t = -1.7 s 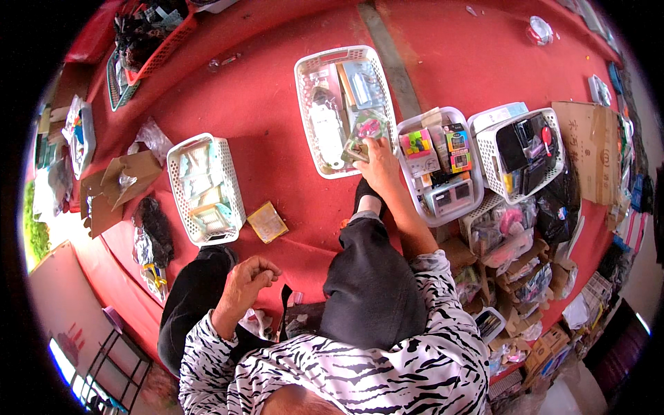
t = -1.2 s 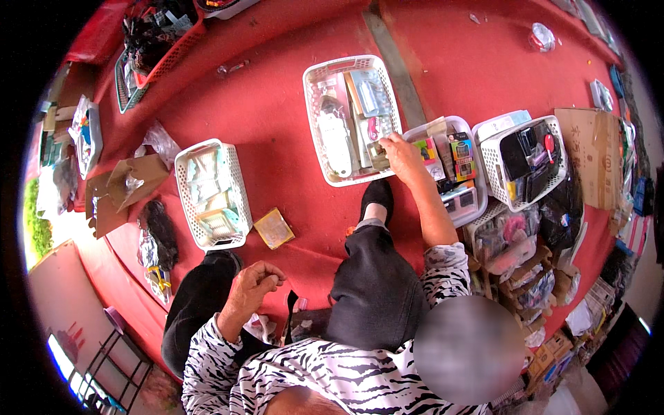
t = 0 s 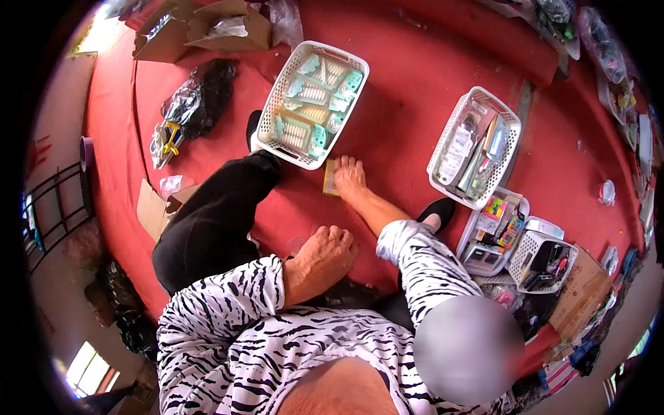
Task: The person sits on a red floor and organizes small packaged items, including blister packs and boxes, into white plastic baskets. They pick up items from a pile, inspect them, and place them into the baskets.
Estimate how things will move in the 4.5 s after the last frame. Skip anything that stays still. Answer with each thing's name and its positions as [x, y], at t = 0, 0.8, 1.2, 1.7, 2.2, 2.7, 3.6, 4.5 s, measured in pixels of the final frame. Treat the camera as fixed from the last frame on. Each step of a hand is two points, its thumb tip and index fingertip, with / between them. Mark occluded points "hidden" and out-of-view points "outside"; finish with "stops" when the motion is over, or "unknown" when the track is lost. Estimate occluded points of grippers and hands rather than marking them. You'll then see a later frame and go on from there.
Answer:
yellow packet with green disc and blue cord: [334, 177] [470, 203] [364, 242] [590, 193] [527, 206] [380, 208] [556, 200] [480, 106]
left hand: [340, 259]/[341, 249] [322, 109]/[370, 137] [351, 178]/[372, 154] [303, 127]/[309, 92] [307, 105]/[347, 108] [358, 181]/[374, 168] [310, 139]/[318, 126] [327, 170]/[335, 158]
right hand: [340, 172]/[341, 163] [498, 154]/[509, 138] [510, 180]/[522, 137] [579, 171]/[577, 179] [542, 186]/[526, 182] [582, 172]/[563, 168] [561, 208]/[556, 207] [490, 114]/[491, 113]

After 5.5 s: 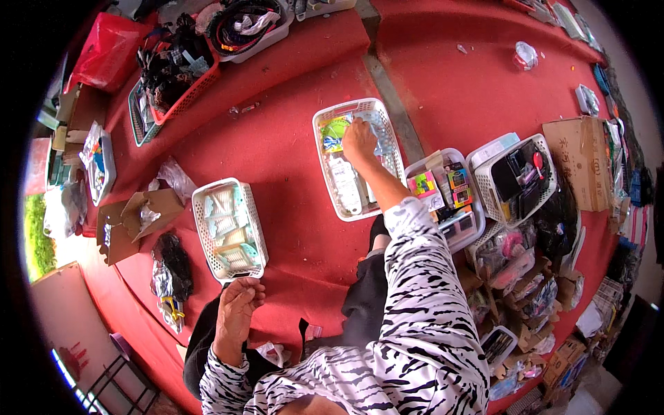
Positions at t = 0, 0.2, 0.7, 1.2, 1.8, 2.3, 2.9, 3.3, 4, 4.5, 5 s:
clear packet with pink and green items: [384, 174] [384, 174] [384, 174] [384, 174] [380, 180] [390, 149] [431, 121] [442, 131] hidden hidden hidden
yellow packet with green disc and blue cord: [335, 134] [337, 134] [337, 133] [337, 133] [333, 138] [338, 98] [460, 77] [465, 94] hidden hidden hidden
white basket of assorted packaged goods: [359, 159] [359, 159] [359, 159] [359, 157] [356, 163] [364, 129] [442, 101] [450, 118] stops
white perforated plastic basket: [229, 230] [229, 230] [229, 230] [229, 230] [229, 230] [229, 230] [229, 230] [229, 230] [231, 230] [244, 222] [322, 174]
left hand: [250, 289]/[255, 282] [252, 291]/[257, 283] [257, 286]/[260, 277] [261, 279]/[265, 271] [268, 284]/[272, 276] [269, 284]/[273, 277] [273, 286]/[278, 281] [292, 303]/[296, 297] [313, 332]/[298, 318] [315, 336]/[302, 320] [318, 335]/[311, 320]
right hand: [344, 130]/[353, 127] [331, 156]/[335, 137] [351, 228]/[351, 234] [357, 202]/[354, 202] [356, 212]/[354, 208] [367, 186]/[367, 183] [401, 107]/[401, 101] [382, 112]/[369, 116] [266, 221]/[272, 221] [287, 210]/[284, 206] [359, 140]/[364, 133]

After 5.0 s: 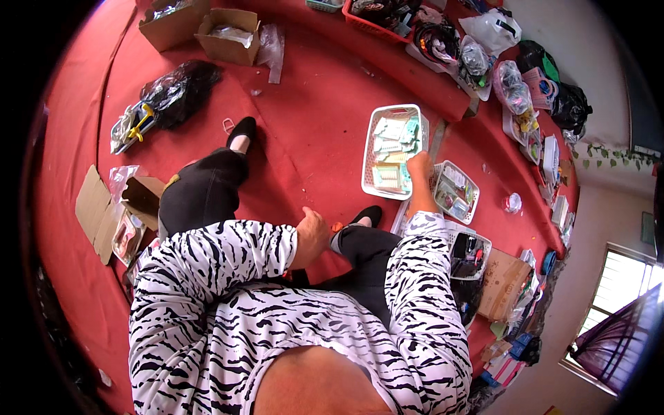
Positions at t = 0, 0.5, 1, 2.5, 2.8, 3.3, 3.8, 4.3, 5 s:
white perforated plastic basket: [395, 151] [369, 152] [391, 153] [453, 130] [453, 128] [414, 161] [424, 154] [501, 140] [396, 92]
blister pack with white printed back: hidden hidden [353, 125] [340, 129] stops
blister pack with white printed back: hidden [332, 188] [351, 185] [363, 197] stops
left hand: [312, 246]/[312, 230] [313, 253]/[313, 239] [311, 248]/[309, 234] [312, 139]/[329, 101] [339, 122]/[324, 76] [296, 50]/[313, 56] [227, 32]/[213, 18] [224, 58]/[208, 35] [230, 50]/[198, 32]
right hand: [416, 156]/[419, 156] [355, 161]/[368, 147] [395, 167]/[417, 154] [454, 151]/[459, 140] [452, 146]/[449, 135] [439, 140]/[433, 131] [456, 142]/[451, 127] [492, 158]/[487, 153] [416, 122]/[417, 118]

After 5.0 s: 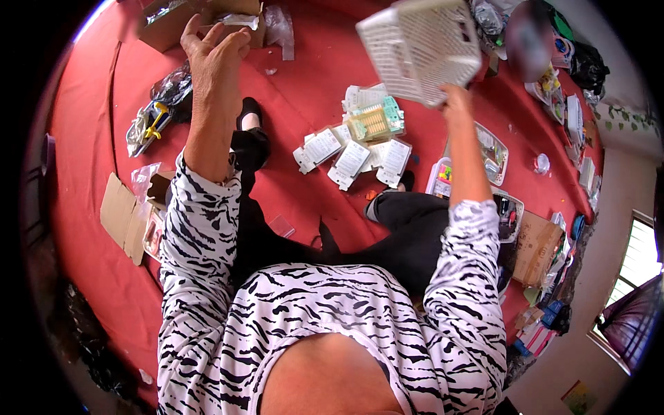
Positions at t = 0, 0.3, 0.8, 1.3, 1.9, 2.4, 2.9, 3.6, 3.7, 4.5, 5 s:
white perforated plastic basket: [420, 50] [309, 82] [294, 87] [309, 84] [310, 104] stops
teal bunny blister pack with beige strips: [375, 120] [375, 120] [375, 120] [375, 120] [374, 120] [384, 120] [408, 118] [373, 72] [381, 72] [396, 71] [409, 72]
teal bunny blister pack with white strips: hidden hidden hidden hidden hidden hidden hidden [384, 132] [394, 131] [388, 86] [397, 97]
left hand: [239, 29]/[200, 20] [251, 47]/[226, 21] [258, 44]/[234, 19] [286, 45]/[252, 28] [298, 52]/[272, 32] [334, 73]/[317, 52] [357, 88]/[349, 65] [330, 85]/[326, 86] [335, 84]/[332, 86] [346, 89]/[347, 89] [353, 91]/[355, 89]
right hand: [439, 82]/[440, 79] [339, 85]/[340, 88] [411, 107]/[408, 107] [331, 114]/[336, 114] [368, 118]/[370, 117] [381, 132]/[380, 125] [382, 119]/[376, 117] [390, 127]/[389, 122] [401, 124]/[400, 119] [440, 82]/[399, 72] [400, 89]/[388, 85]

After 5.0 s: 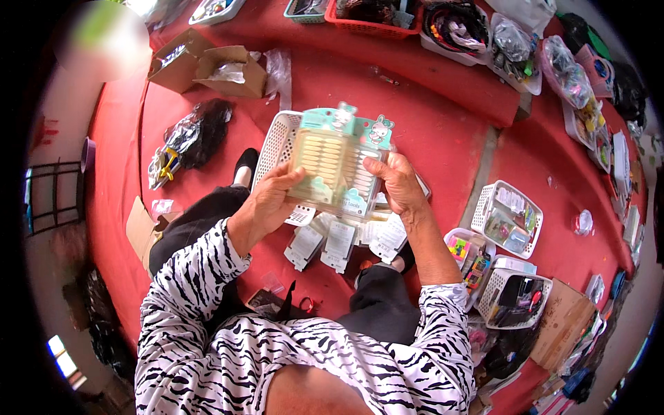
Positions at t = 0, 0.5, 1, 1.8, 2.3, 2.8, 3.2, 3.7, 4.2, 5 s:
teal bunny blister pack with beige strips: [321, 156] [351, 164] [350, 173] [319, 161] [297, 171] [298, 173] [313, 181] [308, 187] stops
teal bunny blister pack with white strips: [364, 169] [375, 169] [376, 174] [336, 162] [303, 172] hidden hidden hidden hidden hidden
teal bunny blister pack with white strips: hidden hidden hidden hidden hidden hidden hidden [382, 162] [435, 165] [295, 161]
left hand: [303, 167]/[313, 160] [323, 189]/[303, 148] [308, 155]/[314, 152] [306, 175]/[314, 162] [227, 140]/[229, 118] [229, 151]/[229, 129] [234, 158]/[237, 135] [238, 151]/[240, 131] [274, 158]/[277, 139] [294, 169]/[300, 166]
right hand: [366, 159]/[357, 152] [360, 168]/[358, 152] [368, 174]/[360, 158] [342, 162]/[339, 156] [300, 176]/[305, 175] [290, 180]/[287, 177] [300, 185]/[294, 180] [361, 159]/[369, 153] [434, 167]/[437, 168] [377, 163]/[380, 159]

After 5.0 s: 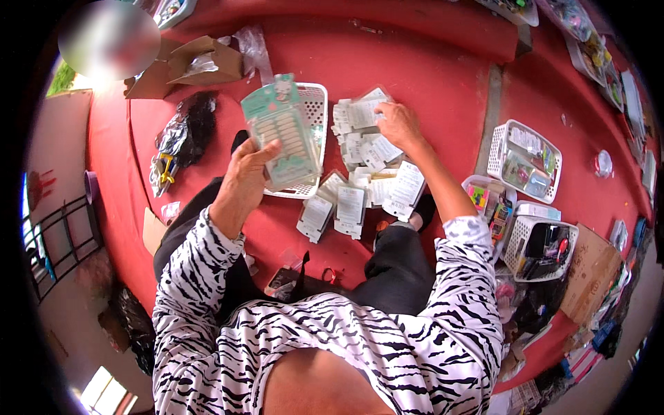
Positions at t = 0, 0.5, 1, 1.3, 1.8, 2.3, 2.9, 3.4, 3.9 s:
teal bunny blister pack with white strips: [280, 133] [285, 122] [293, 119] [306, 115] [327, 113] [298, 107] [162, 139] [229, 144] [262, 158]
teal bunny blister pack with white strips: hidden [391, 154] [422, 140] [458, 130] [420, 128] [434, 122] [166, 133] [231, 143] [263, 157]
blister pack with white printed back: [362, 112] [377, 80] stops
left hand: [280, 141]/[288, 137] [270, 132]/[279, 126] [270, 137]/[279, 130] [267, 138]/[274, 130] [273, 141]/[280, 131] [271, 147]/[280, 138] [256, 120]/[281, 116] [169, 116]/[175, 103] [189, 143]/[191, 124]
right hand: [376, 118]/[378, 113] [406, 146]/[407, 136] [428, 131]/[432, 129] [457, 128]/[459, 127] [427, 123]/[438, 127] [434, 132]/[431, 128] [296, 110]/[295, 106] [294, 130]/[297, 128] [306, 156]/[312, 156]

